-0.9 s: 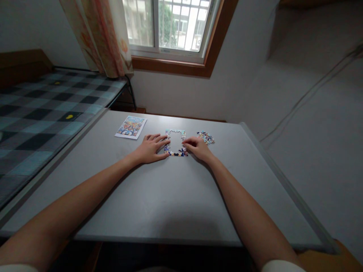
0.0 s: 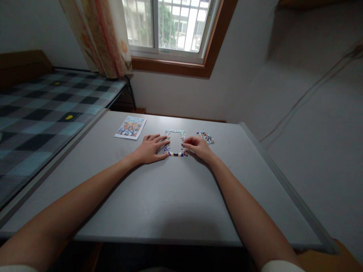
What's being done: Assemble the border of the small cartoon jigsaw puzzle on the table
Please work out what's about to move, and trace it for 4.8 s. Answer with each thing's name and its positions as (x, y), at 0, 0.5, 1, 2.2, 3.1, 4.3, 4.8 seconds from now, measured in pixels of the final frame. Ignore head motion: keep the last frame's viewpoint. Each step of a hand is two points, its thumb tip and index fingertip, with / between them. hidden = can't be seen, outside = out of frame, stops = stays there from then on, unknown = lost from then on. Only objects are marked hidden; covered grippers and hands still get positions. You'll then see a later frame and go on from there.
small dark blue and white jigsaw piece: (183, 146) (182, 143) (190, 142) stops
right hand: (182, 146)/(183, 146) (183, 144)/(181, 143) (192, 140)/(188, 141) (200, 137)/(201, 137) (198, 139)/(200, 136) (195, 141)/(193, 140) (190, 145)/(190, 144)

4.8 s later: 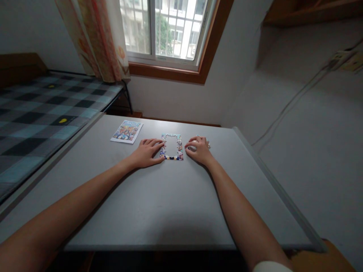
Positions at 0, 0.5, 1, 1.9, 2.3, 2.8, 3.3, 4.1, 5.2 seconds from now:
small dark blue and white jigsaw piece: (185, 148) (188, 148) (188, 147) (169, 153) (168, 154) (171, 152) (169, 155) (171, 154) (187, 149)
right hand: (186, 149)/(185, 148) (191, 144)/(191, 144) (190, 145)/(190, 145) (170, 152)/(167, 154) (170, 154)/(167, 154) (172, 152)/(170, 152) (174, 153)/(166, 155) (177, 152)/(168, 154) (189, 147)/(190, 149)

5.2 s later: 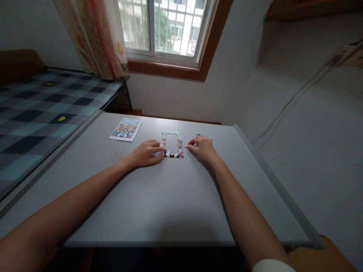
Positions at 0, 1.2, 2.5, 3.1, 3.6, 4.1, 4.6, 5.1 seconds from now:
small dark blue patterned jigsaw piece: hidden hidden hidden (208, 141) (208, 142) (196, 145) (180, 149) (179, 149)
right hand: (189, 145)/(189, 147) (210, 136)/(205, 134) (208, 138)/(205, 135) (208, 139)/(208, 138) (208, 141)/(208, 142) unknown

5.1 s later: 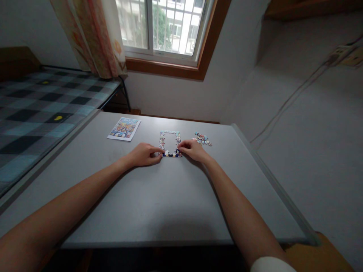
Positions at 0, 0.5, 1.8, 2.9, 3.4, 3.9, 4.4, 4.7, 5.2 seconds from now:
right hand: (179, 150)/(178, 150) (180, 150)/(176, 149) (177, 148)/(175, 149) (177, 150)/(175, 151) (178, 148)/(174, 149) (178, 146)/(175, 145) (178, 148)/(173, 150) stops

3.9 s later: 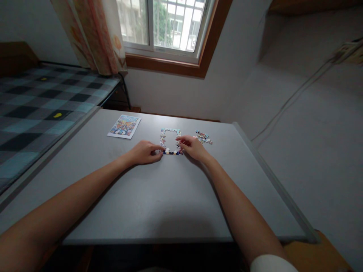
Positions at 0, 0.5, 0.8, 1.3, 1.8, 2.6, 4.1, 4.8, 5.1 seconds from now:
left hand: (161, 154)/(165, 151) (161, 154)/(165, 151) (161, 154)/(165, 151) (161, 154)/(165, 151) (161, 154)/(166, 151) (161, 154)/(165, 151) (159, 145)/(160, 143) (160, 148)/(161, 146) (160, 148)/(160, 147)

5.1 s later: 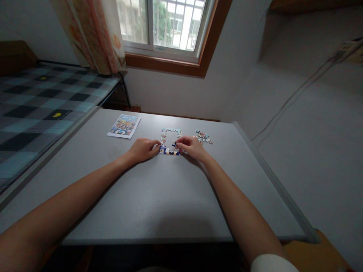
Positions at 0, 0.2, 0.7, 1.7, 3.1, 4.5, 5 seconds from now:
left hand: (159, 147)/(160, 146) (159, 147)/(160, 146) (160, 151)/(163, 149) (161, 153)/(165, 152) stops
right hand: (175, 144)/(176, 144) (175, 144)/(176, 144) (174, 143)/(174, 144) (169, 146)/(167, 145) (173, 143)/(171, 144) (170, 144)/(168, 144) (169, 145)/(165, 145)

